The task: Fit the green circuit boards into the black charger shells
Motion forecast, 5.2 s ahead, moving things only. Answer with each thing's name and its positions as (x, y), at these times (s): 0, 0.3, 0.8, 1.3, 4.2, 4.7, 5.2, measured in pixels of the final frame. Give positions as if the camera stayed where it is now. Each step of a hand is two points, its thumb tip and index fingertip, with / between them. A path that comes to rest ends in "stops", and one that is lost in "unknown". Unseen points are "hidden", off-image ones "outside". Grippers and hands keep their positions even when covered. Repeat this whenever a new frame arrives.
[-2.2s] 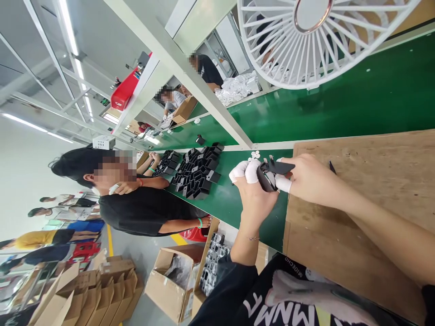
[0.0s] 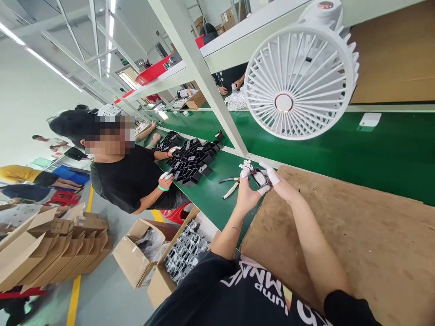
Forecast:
black charger shell: (260, 179) (283, 159) (279, 147) (276, 152) stops
green circuit board with black plug cover: (260, 177) (287, 156) (281, 146) (275, 150) stops
green circuit board with black plug cover: (279, 184) (279, 184) (279, 184) (275, 183) hidden (237, 171) (236, 168)
left hand: (267, 186)/(254, 168) (269, 182)/(262, 166) (284, 155)/(276, 147) (234, 162)/(231, 156) (237, 151)/(257, 166) (237, 151)/(254, 169) (240, 149)/(258, 165)
right hand: (261, 170)/(255, 164) (262, 169)/(258, 161) (294, 165)/(292, 158) (280, 191)/(272, 178) unknown

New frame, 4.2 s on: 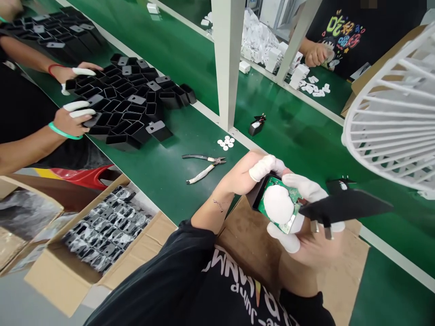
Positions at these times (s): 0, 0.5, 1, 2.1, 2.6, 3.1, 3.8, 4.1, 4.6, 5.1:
black charger shell: (260, 193) (258, 192) (261, 188) (266, 187) (266, 182) (265, 177) (212, 190) (215, 192) (211, 191) (210, 189)
green circuit board with black plug cover: hidden (274, 201) (277, 197) (285, 194) (277, 187) (269, 175) (213, 190) (212, 193) (212, 190) (210, 189)
left hand: (278, 156)/(285, 182) (280, 155)/(279, 183) (278, 150)/(284, 179) (282, 150)/(268, 175) unknown

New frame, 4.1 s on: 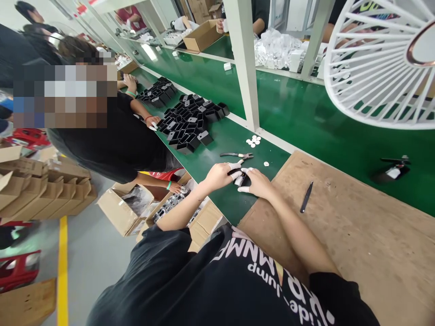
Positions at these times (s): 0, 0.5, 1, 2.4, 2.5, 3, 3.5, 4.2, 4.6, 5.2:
black charger shell: (244, 179) (241, 179) (240, 177) (228, 191) (229, 188) (244, 175) (236, 175) (247, 196) (247, 192) (237, 182)
green circuit board with black plug cover: (241, 178) (241, 177) (240, 177) hidden hidden hidden hidden hidden (250, 189) (238, 181)
left hand: (240, 173)/(241, 166) (240, 185)/(237, 170) (240, 183)/(239, 167) (227, 196)/(227, 183) (229, 190)/(228, 178) (237, 169)/(249, 168) (233, 174)/(233, 163) (258, 207)/(259, 186) (258, 205)/(254, 178) (244, 185)/(232, 164)
right hand: (239, 189)/(242, 171) (242, 183)/(244, 175) (243, 184)/(244, 175) (262, 163)/(256, 163) (258, 164)/(253, 163) (240, 187)/(246, 150) (243, 185)/(237, 156) (241, 202)/(229, 188) (254, 170)/(247, 166) (239, 171)/(232, 164)

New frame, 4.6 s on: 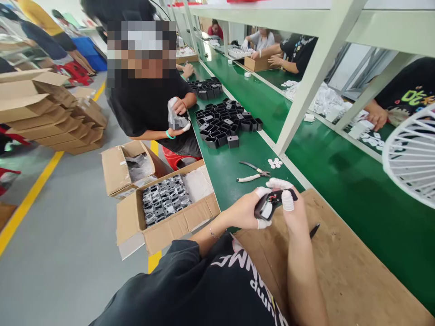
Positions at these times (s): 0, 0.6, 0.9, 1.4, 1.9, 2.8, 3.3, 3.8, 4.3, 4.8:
black charger shell: (266, 207) (257, 194) (263, 191) (260, 191) (259, 190) (260, 179) (264, 192) (270, 190) (271, 198) (360, 215)
green circuit board with black plug cover: (269, 206) (258, 194) (265, 189) (263, 191) (261, 189) (245, 168) (253, 178) (261, 188) (269, 198) (364, 215)
left hand: (269, 224)/(274, 197) (261, 199)/(261, 176) (262, 200)/(263, 177) (261, 200)/(260, 177) (260, 200)/(258, 178) (258, 188)/(263, 168) (259, 189)/(269, 178) (263, 194)/(279, 190) (277, 210)/(276, 184) (243, 212)/(245, 198)
right hand: (285, 190)/(274, 184) (265, 185)/(258, 176) (266, 184)/(259, 177) (273, 182)/(255, 177) (261, 184)/(255, 177) (262, 195)/(280, 168) (260, 198)/(277, 175) (265, 197)/(286, 172) (272, 208)/(273, 184) (343, 210)/(370, 217)

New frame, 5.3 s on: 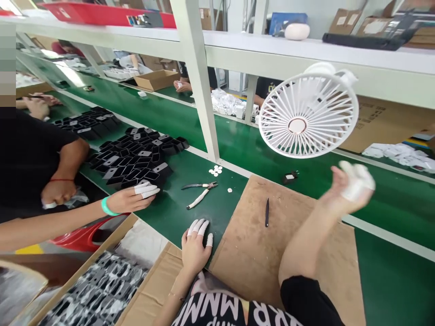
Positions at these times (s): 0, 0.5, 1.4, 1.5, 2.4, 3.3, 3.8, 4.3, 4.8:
left hand: (208, 233)/(208, 221) (213, 240)/(216, 230) (215, 251)/(221, 244) (215, 252)/(221, 244) (183, 246)/(175, 226) (189, 235)/(188, 223) (259, 197)/(264, 197) (243, 188)/(251, 188) (251, 197)/(252, 185)
right hand: (347, 179)/(352, 170) (298, 298)/(304, 283) (292, 305)/(300, 294) (291, 304)/(299, 294) (266, 280)/(262, 273) (322, 312)/(296, 253) unknown

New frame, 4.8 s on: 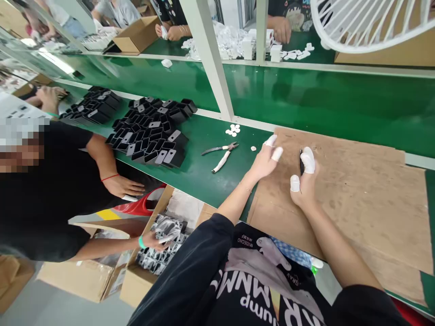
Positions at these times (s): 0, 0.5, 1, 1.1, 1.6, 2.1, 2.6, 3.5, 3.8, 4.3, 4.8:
black tweezers: (302, 163) (302, 163) (302, 164) (299, 165) (300, 170) (280, 146) (282, 149) (279, 146) (280, 147) (279, 147) (266, 142)
left hand: (282, 149)/(279, 137) (298, 168)/(300, 154) (282, 153)/(286, 146) (283, 155)/(287, 148) (286, 166)/(301, 159) (283, 153)/(285, 150) (284, 157)/(286, 156) (285, 153)/(284, 151) (285, 155)/(285, 154) (285, 154)/(284, 153) (275, 145)/(275, 142)
right hand: (293, 176)/(303, 154) (297, 176)/(307, 155) (299, 169)/(303, 163) (299, 171)/(301, 166) (293, 172)/(300, 164) (304, 171)/(306, 159) (303, 170)/(304, 159) (300, 171)/(299, 160) (299, 172)/(298, 160) (301, 172)/(301, 160) (287, 171)/(288, 161)

